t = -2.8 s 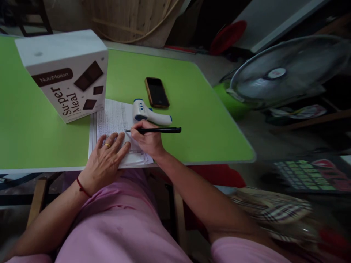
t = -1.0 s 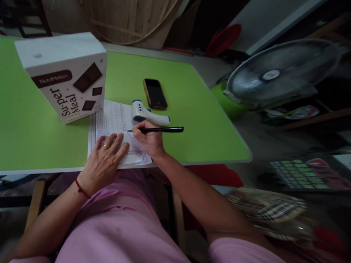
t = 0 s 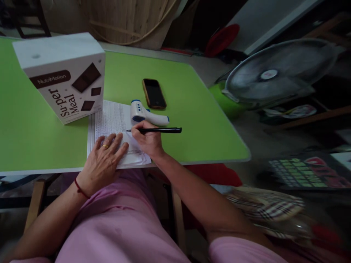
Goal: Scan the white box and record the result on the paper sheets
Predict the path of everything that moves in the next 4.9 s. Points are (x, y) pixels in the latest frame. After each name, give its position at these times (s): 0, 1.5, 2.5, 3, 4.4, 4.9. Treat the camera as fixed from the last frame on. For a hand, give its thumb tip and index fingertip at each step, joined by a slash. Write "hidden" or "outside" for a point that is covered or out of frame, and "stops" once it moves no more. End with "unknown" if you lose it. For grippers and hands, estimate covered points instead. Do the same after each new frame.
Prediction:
white Super Meal box: (65, 78) (66, 82) (80, 172) (88, 173) hidden (93, 80)
white and blue scanner gun: (146, 115) (139, 113) hidden (124, 214) (142, 117) (149, 120)
black pen: (154, 130) (121, 134) (121, 134) (121, 134) (121, 134) (91, 139)
left hand: (122, 167)/(128, 146) (69, 101)/(46, 78) (74, 168)/(74, 153) (81, 169)/(78, 156) unknown
right hand: (133, 128)/(133, 132) (145, 124)/(140, 114) (123, 237)/(116, 212) (112, 213)/(112, 202) (146, 125)/(141, 116) (94, 143)/(92, 140)

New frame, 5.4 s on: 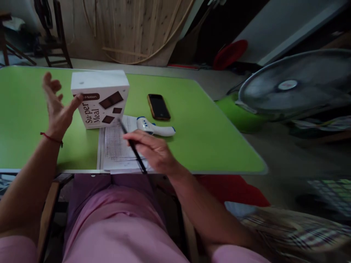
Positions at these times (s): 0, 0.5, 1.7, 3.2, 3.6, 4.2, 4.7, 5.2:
black pen: (133, 146) (164, 136) (158, 142) (160, 141) (162, 141) (163, 142) (160, 142) (160, 142)
left hand: (81, 91)/(45, 74) (133, 181)/(131, 150) (128, 176)/(132, 152) stops
right hand: (133, 146)/(119, 140) (147, 132)/(141, 130) (137, 141)/(138, 143) (139, 140)/(141, 143) stops

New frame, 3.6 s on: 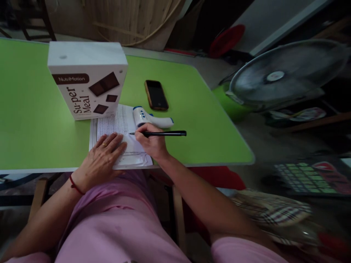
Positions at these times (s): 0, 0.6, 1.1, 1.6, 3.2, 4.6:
white Super Meal box: (89, 80) (89, 80) (89, 80) (89, 80) hidden (91, 126)
white and blue scanner gun: (150, 119) (150, 119) (150, 119) (150, 119) (143, 118) (119, 138)
black pen: (158, 134) (159, 134) (156, 134) (156, 134) (119, 141) hidden
right hand: (136, 132)/(137, 135) (137, 132)/(138, 135) (135, 132)/(136, 136) (135, 132)/(136, 136) (154, 127)/(146, 114) (106, 149)/(108, 153)

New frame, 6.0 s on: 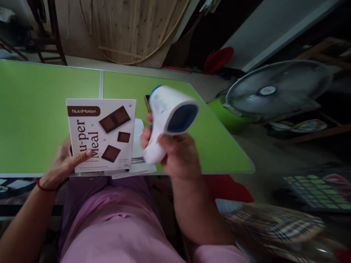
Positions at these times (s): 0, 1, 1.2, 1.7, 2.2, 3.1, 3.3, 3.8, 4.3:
white Super Meal box: (101, 136) (102, 91) stops
white and blue scanner gun: (166, 121) (153, 128) stops
black pen: hidden (123, 150) (128, 150) (168, 138) (161, 144) stops
left hand: (94, 152)/(93, 140) (101, 110)/(90, 99) (98, 116)/(85, 99) (138, 172)/(134, 151) (140, 175)/(135, 155) stops
right hand: (150, 137)/(142, 130) (119, 147)/(120, 143) (127, 146)/(119, 142) (158, 127)/(144, 130) (140, 143)/(143, 145) stops

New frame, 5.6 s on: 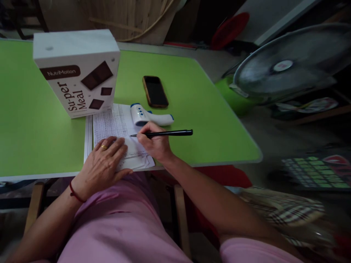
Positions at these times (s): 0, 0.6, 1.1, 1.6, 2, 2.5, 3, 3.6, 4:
white Super Meal box: (80, 74) (80, 74) (80, 74) (78, 74) (76, 88) (96, 126) (92, 126) (90, 125) (89, 125)
white and blue scanner gun: (149, 117) (149, 117) (149, 117) (149, 117) (149, 117) (149, 117) (149, 106) (114, 145) (113, 145)
black pen: (161, 134) (159, 134) (146, 149) (137, 142) (139, 144) (139, 149) (139, 149) hidden hidden
left hand: (132, 171)/(127, 149) (132, 171)/(127, 149) (124, 168)/(121, 145) (75, 98)/(67, 84) (64, 112)/(71, 109) (89, 151)/(84, 134) stops
right hand: (138, 133)/(141, 137) (137, 133)/(139, 137) (134, 137)/(126, 136) (133, 143)/(129, 139) (132, 142)/(128, 142) (139, 136)/(132, 133) (148, 121)/(149, 105) (111, 155)/(112, 157) (111, 154)/(109, 152)

